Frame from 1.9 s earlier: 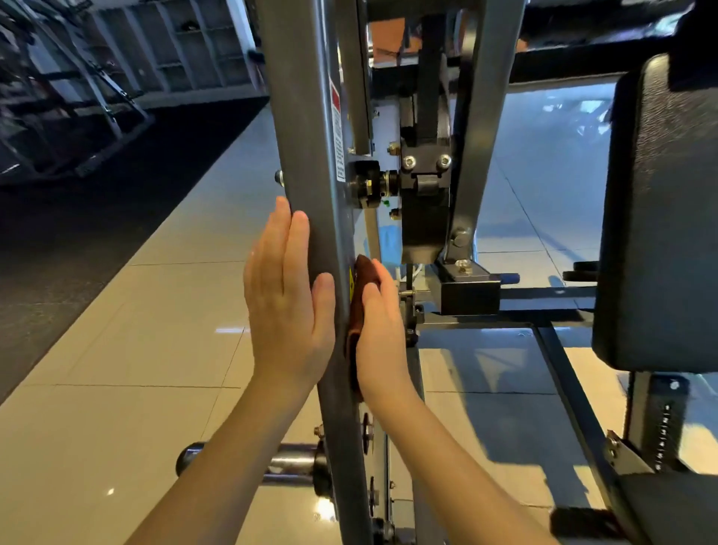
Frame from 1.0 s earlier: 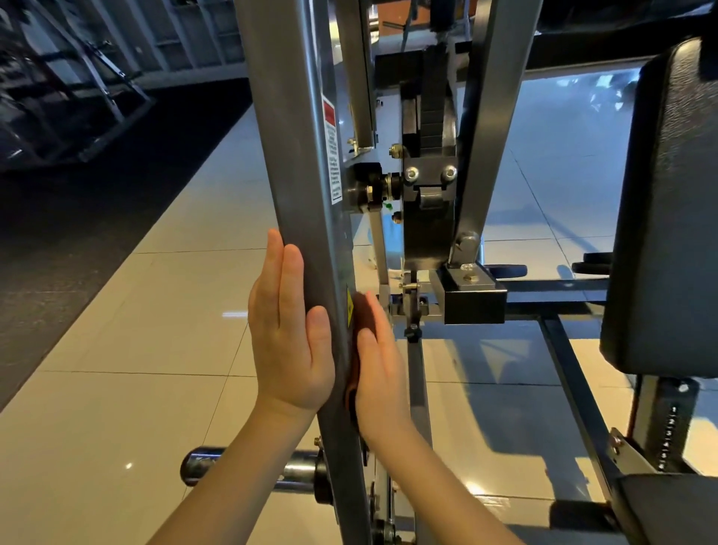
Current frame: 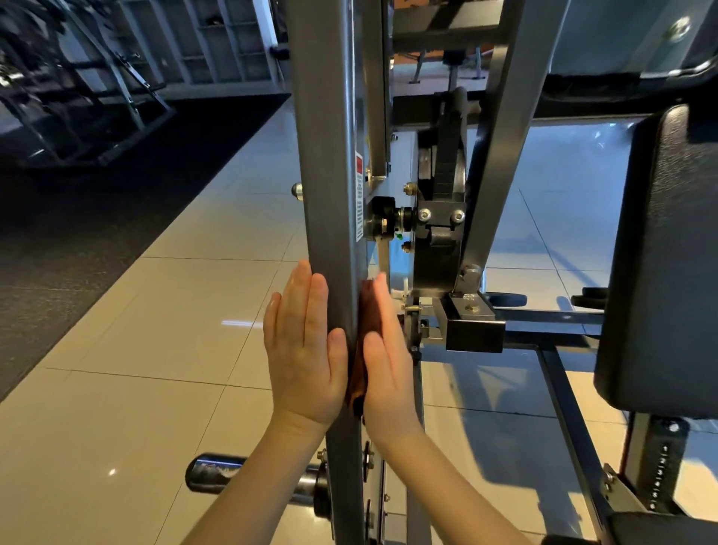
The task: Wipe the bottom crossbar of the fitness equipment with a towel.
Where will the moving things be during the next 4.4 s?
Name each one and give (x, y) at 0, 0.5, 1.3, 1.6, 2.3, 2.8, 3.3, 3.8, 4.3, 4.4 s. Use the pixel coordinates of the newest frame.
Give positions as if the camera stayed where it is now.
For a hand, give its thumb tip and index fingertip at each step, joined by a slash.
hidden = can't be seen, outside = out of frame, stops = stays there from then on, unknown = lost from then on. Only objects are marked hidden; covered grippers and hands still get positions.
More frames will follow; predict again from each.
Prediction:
dark reddish-brown towel: (363, 331) (366, 288) (364, 280) (364, 261) (358, 198) (354, 138) (353, 67) (353, 92) (352, 47) (355, 39)
left hand: (335, 320)/(321, 266) (335, 293)/(316, 235) (337, 291)/(316, 235) (331, 284)/(314, 225) (331, 188)/(304, 128) (330, 193)/(306, 127) (318, 131)/(290, 51) (321, 131)/(291, 58) (317, 132)/(292, 54) (318, 133)/(290, 49)
right hand: (363, 325)/(373, 278) (366, 279)/(375, 237) (367, 258)/(376, 213) (358, 266)/(372, 214) (363, 198)/(368, 144) (363, 103)/(363, 66) (361, 64)/(372, 2) (356, 90)/(365, 24) (361, 30)/outside (367, 1)/outside

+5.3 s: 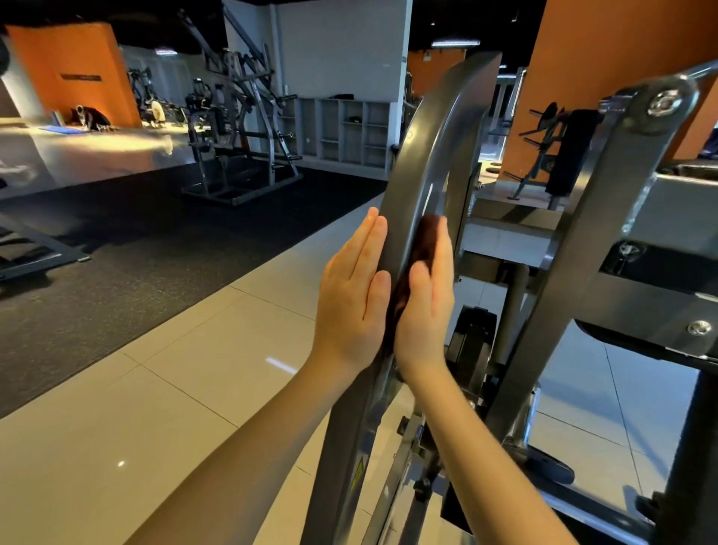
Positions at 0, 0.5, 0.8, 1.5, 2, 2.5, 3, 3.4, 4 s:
dark reddish-brown towel: (416, 258) (414, 251) (419, 239) (431, 193) (431, 205) (427, 189) (441, 166) (439, 183) (424, 200)
left hand: (379, 264)/(376, 216) (379, 264)/(372, 215) (379, 267)/(374, 216) (377, 268)/(374, 217) (404, 209)/(402, 158) (396, 208)/(397, 175) (385, 207)/(389, 169) (388, 210)/(394, 173) (388, 210)/(396, 170)
right hand: (419, 258)/(434, 218) (411, 259)/(433, 215) (420, 239)/(435, 199) (438, 176)/(459, 148) (424, 211)/(441, 173) (427, 197)/(443, 153) (440, 161)/(466, 122) (445, 176)/(455, 140) (423, 205)/(435, 160)

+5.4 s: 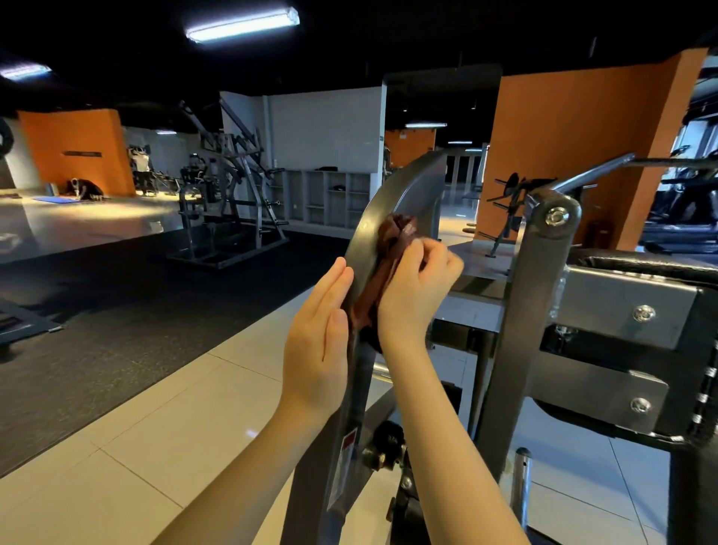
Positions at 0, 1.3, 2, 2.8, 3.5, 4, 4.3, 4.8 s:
dark reddish-brown towel: (381, 267) (373, 280) (393, 243) (392, 276) (393, 247) (398, 229) stops
left hand: (336, 304)/(345, 264) (339, 305)/(346, 264) (337, 304)/(346, 266) (340, 304)/(347, 266) (353, 299)/(351, 260) (374, 251)/(372, 215) stops
right hand: (418, 241)/(410, 239) (389, 268)/(398, 233) (409, 231)/(419, 209) (402, 261)/(415, 235) (405, 236)/(417, 212) (408, 221)/(419, 197) (419, 201)/(427, 181) (409, 216)/(419, 191)

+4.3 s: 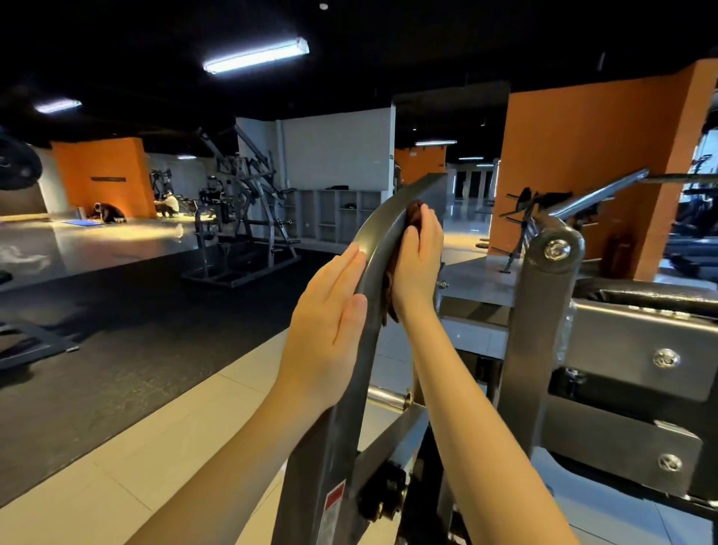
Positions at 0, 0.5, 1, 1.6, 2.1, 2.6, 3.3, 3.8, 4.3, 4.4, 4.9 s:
dark reddish-brown towel: (398, 249) (391, 252) (386, 260) (402, 237) (376, 273) (358, 341) (344, 424) (342, 457) (346, 454) (348, 431) (340, 452)
left hand: (359, 289)/(360, 246) (358, 288)/(359, 247) (365, 270)/(369, 236) (362, 272)/(366, 237) (348, 271)/(359, 242) (323, 357)/(323, 309) (318, 375)/(318, 325) (316, 377)/(316, 329) (298, 464)/(299, 407) stops
right hand: (414, 228)/(423, 207) (401, 245)/(413, 218) (388, 270)/(403, 230) (417, 221)/(426, 202) (380, 280)/(395, 240) (366, 341)/(379, 298) (346, 421)/(368, 376) (342, 456)/(364, 409) (350, 449)/(371, 405) (355, 429)/(377, 386) (346, 454)/(370, 406)

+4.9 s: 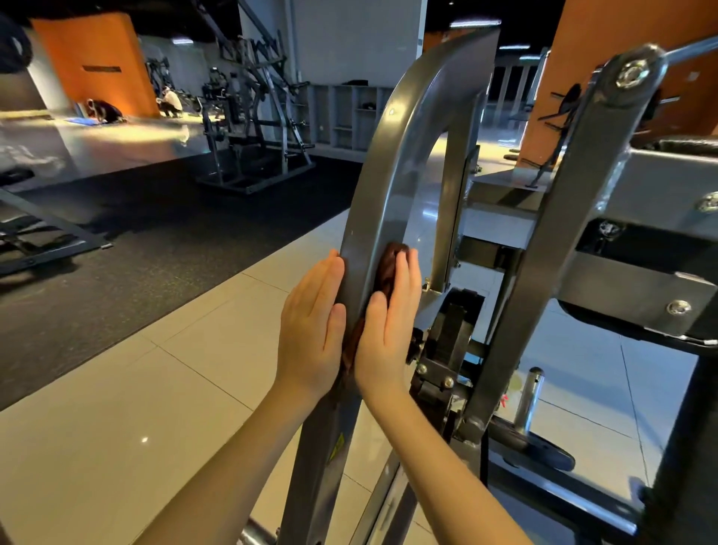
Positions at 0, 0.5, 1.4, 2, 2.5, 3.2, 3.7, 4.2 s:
dark reddish-brown towel: (376, 290) (362, 348) (365, 377) (357, 394) (357, 403) (340, 455) (340, 469) (322, 511)
left hand: (340, 297)/(339, 254) (334, 339)/(333, 298) (330, 366)/(329, 325) (329, 365)/(330, 325) (327, 382)/(328, 341) (317, 401)/(316, 359) (313, 443)/(313, 402) (313, 450)/(305, 412)
right hand: (381, 292)/(404, 253) (363, 351)/(386, 308) (368, 373)/(387, 341) (358, 400)/(380, 364) (358, 402)/(379, 368) (343, 448)/(365, 414) (343, 467)/(366, 433) (322, 510)/(348, 475)

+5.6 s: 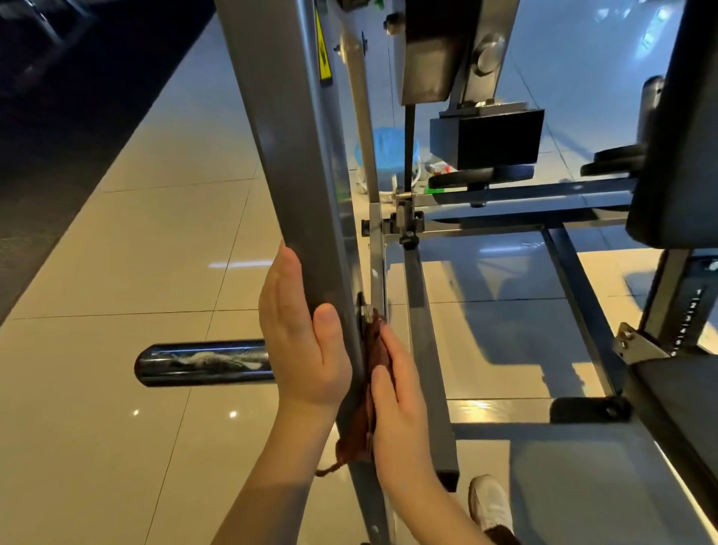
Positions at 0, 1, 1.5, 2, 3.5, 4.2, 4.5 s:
dark reddish-brown towel: (365, 393) (385, 415) (372, 446) (374, 447) (377, 485) (392, 522) (387, 508)
left hand: (320, 299)/(290, 245) (327, 372)/(302, 324) (327, 373)/(301, 326) (343, 403)/(306, 361) (353, 479)/(339, 432) (361, 479)/(341, 453) (363, 479)/(341, 462)
right hand: (375, 357)/(379, 320) (395, 391)/(402, 355) (375, 421)/(373, 385) (375, 434)/(382, 392) (376, 515)/(370, 484) (389, 517)/(383, 492) (385, 509)/(383, 488)

